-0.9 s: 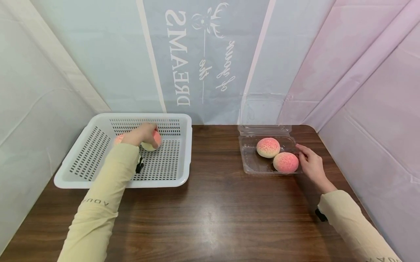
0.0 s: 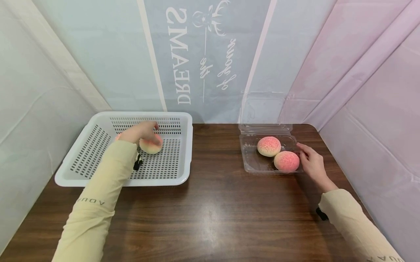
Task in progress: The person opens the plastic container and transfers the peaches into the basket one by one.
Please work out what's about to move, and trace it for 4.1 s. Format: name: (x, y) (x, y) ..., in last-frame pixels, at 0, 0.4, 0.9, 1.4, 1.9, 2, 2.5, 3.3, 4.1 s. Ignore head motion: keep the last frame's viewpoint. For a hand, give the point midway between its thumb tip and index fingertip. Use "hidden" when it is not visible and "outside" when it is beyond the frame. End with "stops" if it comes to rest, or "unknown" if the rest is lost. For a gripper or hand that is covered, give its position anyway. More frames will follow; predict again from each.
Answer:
left hand: (160, 136) (161, 134) (164, 131) (170, 130) (175, 129) (176, 128) (180, 127) (191, 125) (204, 127)

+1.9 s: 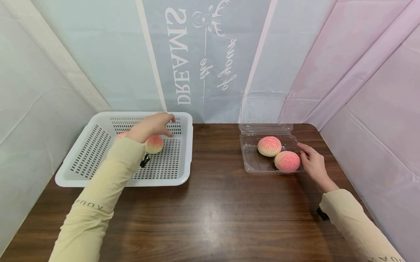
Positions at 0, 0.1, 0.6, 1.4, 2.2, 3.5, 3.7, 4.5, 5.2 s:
left hand: (176, 130) (176, 129) (180, 128) (192, 126) (204, 128) (225, 131) (228, 131) (237, 133) (247, 139)

